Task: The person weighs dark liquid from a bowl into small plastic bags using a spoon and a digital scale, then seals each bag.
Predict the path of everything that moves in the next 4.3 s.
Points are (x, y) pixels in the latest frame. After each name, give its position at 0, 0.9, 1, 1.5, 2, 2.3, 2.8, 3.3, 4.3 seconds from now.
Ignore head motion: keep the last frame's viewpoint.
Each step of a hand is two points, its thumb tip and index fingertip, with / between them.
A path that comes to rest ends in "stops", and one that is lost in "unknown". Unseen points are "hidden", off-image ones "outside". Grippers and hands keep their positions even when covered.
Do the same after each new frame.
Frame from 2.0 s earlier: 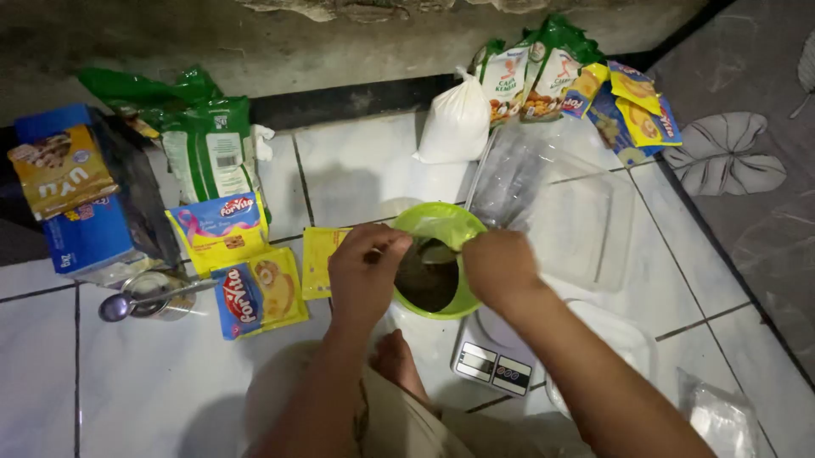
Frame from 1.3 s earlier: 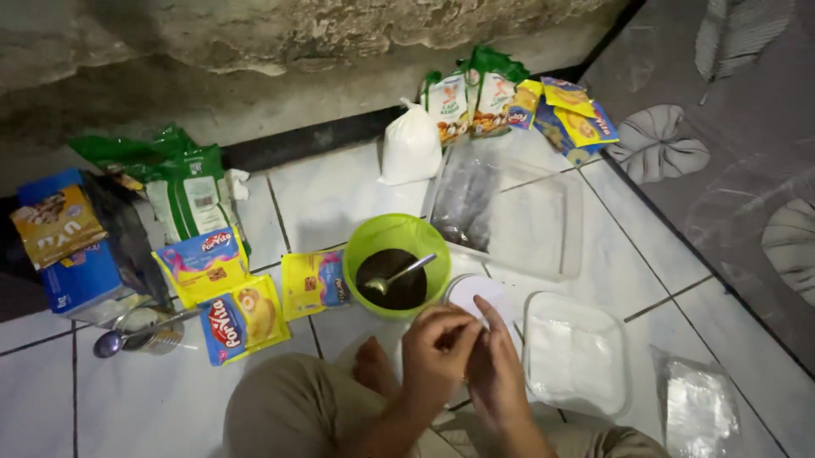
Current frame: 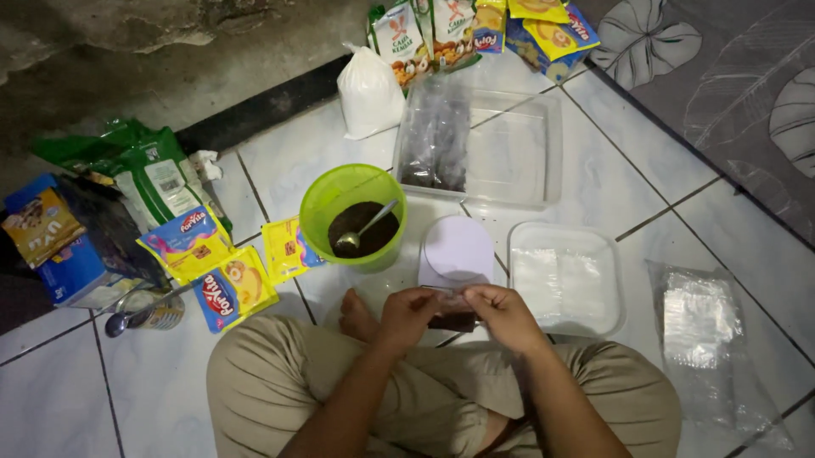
small clear plastic bag: (453, 312) (462, 247) (463, 248) (465, 248) (465, 248) (465, 248) (465, 248) (465, 247) (365, 272)
left hand: (441, 295)/(441, 293) (424, 274)/(429, 287) (423, 276)/(428, 288) (407, 271)/(417, 284) (408, 272)/(418, 284) (407, 271)/(419, 284) (408, 270)/(419, 283) (412, 271)/(421, 285) (326, 254)/(355, 262)
right hand: (466, 292)/(456, 291) (490, 245)/(488, 239) (493, 247)/(497, 238) (501, 245)/(514, 236) (500, 245)/(514, 236) (500, 246)/(513, 236) (498, 245)/(510, 237) (484, 247)/(485, 239) (360, 297)/(352, 280)

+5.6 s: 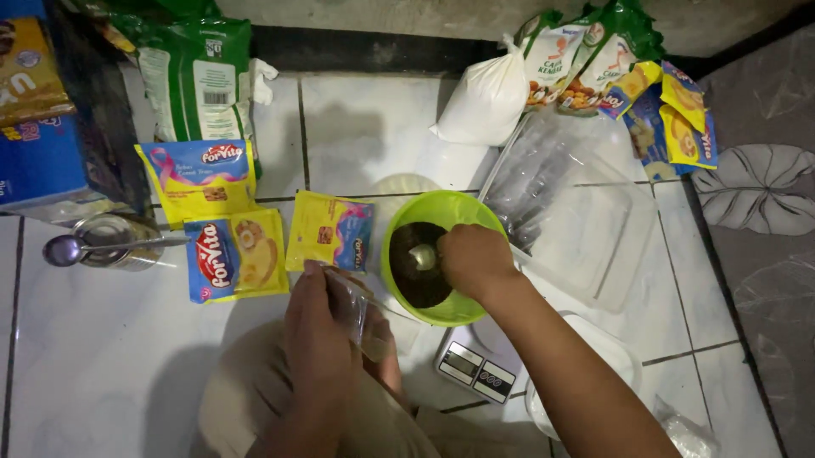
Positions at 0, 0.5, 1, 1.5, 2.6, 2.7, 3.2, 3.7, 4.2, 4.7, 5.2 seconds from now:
metal spoon: (433, 258) (445, 259) (513, 265) (496, 238) (434, 257) stops
small clear plastic bag: (349, 305) (362, 292) (408, 279) (395, 269) (536, 374) (537, 348) (511, 319) stops
left hand: (308, 267)/(336, 283) (316, 263)/(343, 291) (343, 258)/(369, 278) (336, 258)/(356, 273) (454, 349)/(463, 346) (453, 345)/(465, 347) (459, 345)/(472, 351) (455, 344)/(469, 349) (439, 328)/(454, 336) stops
right hand: (460, 262)/(457, 265) (463, 269)/(450, 263) (536, 293)/(533, 278) (545, 278)/(554, 300) (567, 379)/(553, 370) (559, 356)/(553, 342) (546, 346)/(549, 331) (579, 362)/(575, 352) (591, 357)/(584, 348) (589, 357)/(584, 348) (571, 352)/(573, 346)

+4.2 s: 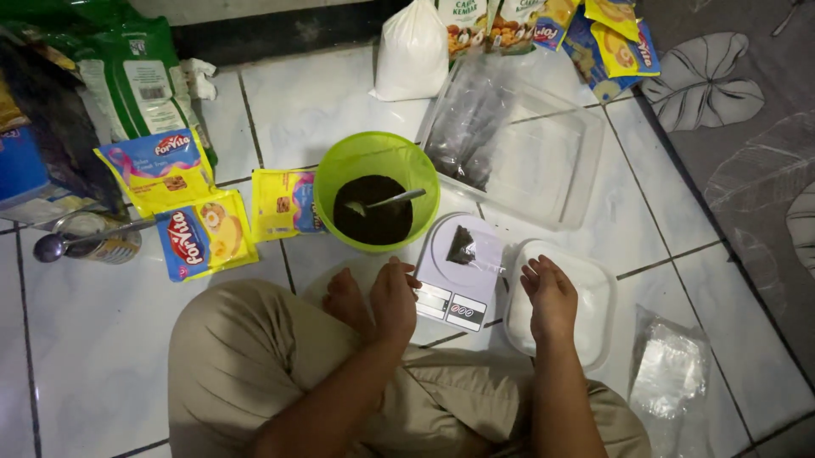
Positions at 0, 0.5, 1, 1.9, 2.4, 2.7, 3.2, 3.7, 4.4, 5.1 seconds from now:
small clear plastic bag: (470, 248) (470, 248) (470, 248) (503, 234) (480, 169) (465, 166) (453, 153) (445, 151) hidden hidden
left hand: (395, 261)/(413, 269) (395, 259)/(414, 270) (398, 261)/(415, 270) (412, 272)/(430, 279) (421, 271)/(438, 281) (422, 269)/(442, 281) (421, 268)/(443, 281) (422, 265)/(442, 280) (417, 267)/(437, 282) (409, 279)/(425, 292)
right hand: (543, 264)/(541, 261) (542, 265)/(541, 260) (526, 264)/(532, 262) (528, 233)/(521, 235) (522, 190)/(502, 166) (488, 174)/(484, 172) (454, 152)/(449, 155) (464, 155)/(450, 137) (575, 322)/(585, 317) (553, 318)/(557, 315)

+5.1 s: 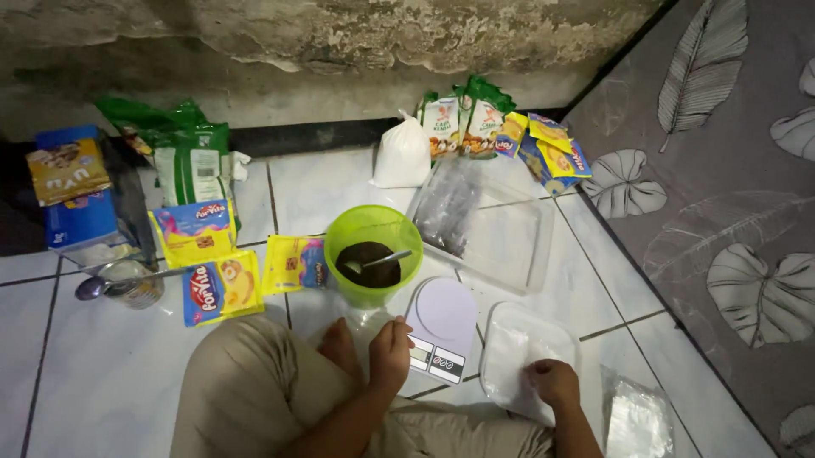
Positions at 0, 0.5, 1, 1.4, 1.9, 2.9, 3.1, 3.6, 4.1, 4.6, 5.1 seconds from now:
small clear plastic bag: hidden (513, 370) (435, 383) (479, 347) (525, 370) hidden hidden hidden hidden hidden hidden
left hand: (398, 321)/(411, 334) (425, 358)/(422, 353) (417, 383)/(424, 372) (413, 351)/(413, 349) (411, 348)/(410, 350) (419, 357)/(409, 352) (415, 358)/(402, 353) (416, 355)/(405, 352) (416, 359)/(398, 353) (428, 372)/(416, 358) (417, 367)/(419, 357)
right hand: (526, 371)/(531, 370) (512, 371)/(514, 364) (438, 379)/(432, 374) (491, 349)/(491, 347) (532, 359)/(537, 356) (454, 360)/(460, 343) (455, 357)/(459, 354) (456, 354)/(456, 353) (454, 356)/(460, 337) (452, 365)/(443, 356) (445, 371)/(433, 369)

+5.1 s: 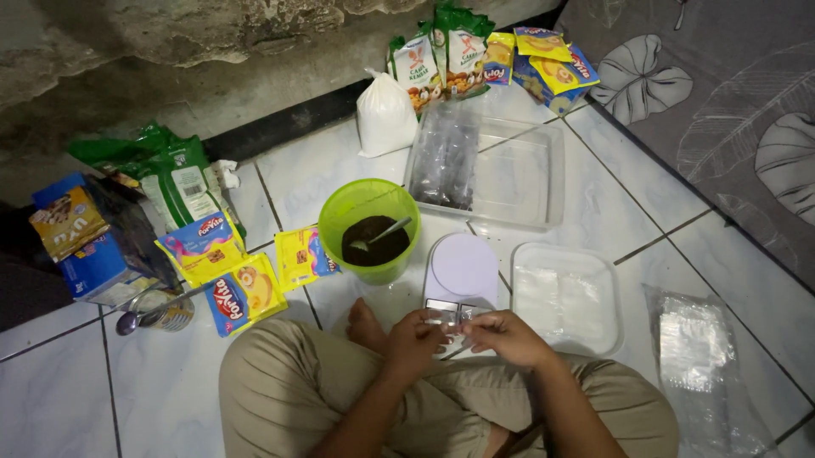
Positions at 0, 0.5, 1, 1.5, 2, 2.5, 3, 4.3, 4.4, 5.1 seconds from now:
metal spoon: (379, 235) (379, 235) (379, 235) (379, 235) (379, 235) (353, 223) hidden (370, 203) (375, 196) (331, 203)
small clear plastic bag: (455, 331) (459, 333) (455, 335) (455, 321) (374, 226) (341, 212) (328, 197) (327, 215) (332, 216) (337, 215)
left hand: (439, 329)/(440, 319) (464, 340)/(465, 331) (448, 331)/(456, 332) (446, 323)/(446, 322) (370, 238)/(366, 236) (324, 199)/(320, 194) (316, 187)/(315, 184) (315, 218)/(321, 215) (318, 216)/(325, 214) (332, 218)/(334, 215)
right hand: (464, 329)/(454, 329) (464, 316)/(455, 335) (464, 321)/(448, 332) (536, 283)/(487, 290) (536, 275)/(505, 280) (384, 230)/(379, 228) (381, 221)/(390, 228) (394, 209)/(399, 212) (401, 202)/(403, 203) (370, 206)/(382, 213)

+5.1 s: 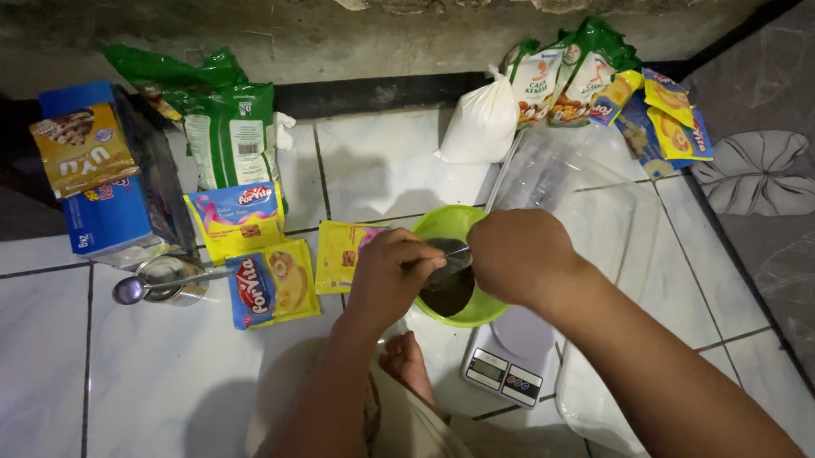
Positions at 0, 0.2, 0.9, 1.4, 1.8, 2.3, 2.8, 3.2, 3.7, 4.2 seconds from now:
metal spoon: (458, 252) (474, 236) (463, 258) (457, 270) (498, 267) (500, 255) (463, 245) (490, 256) (474, 269) (459, 281)
small clear plastic bag: (447, 258) (444, 259) (443, 256) (443, 259) (447, 261) (450, 263) (446, 261) (435, 261) (492, 281) (548, 415)
left hand: (440, 260)/(443, 258) (435, 247)/(439, 247) (429, 261)/(431, 253) (430, 262)/(431, 256) (435, 268)/(439, 259) (440, 266)/(443, 260) (435, 260)/(438, 255) (426, 245)/(422, 242) (484, 284)/(479, 276) (533, 398)/(527, 365)
right hand: (487, 257)/(498, 270) (522, 248)/(528, 267) (446, 258)/(451, 270) (455, 277)/(467, 279) (507, 272)/(504, 272) (509, 259)/(522, 263) (509, 253)/(510, 275) (527, 262)/(524, 277) (530, 288)/(503, 269) (587, 401)/(559, 380)

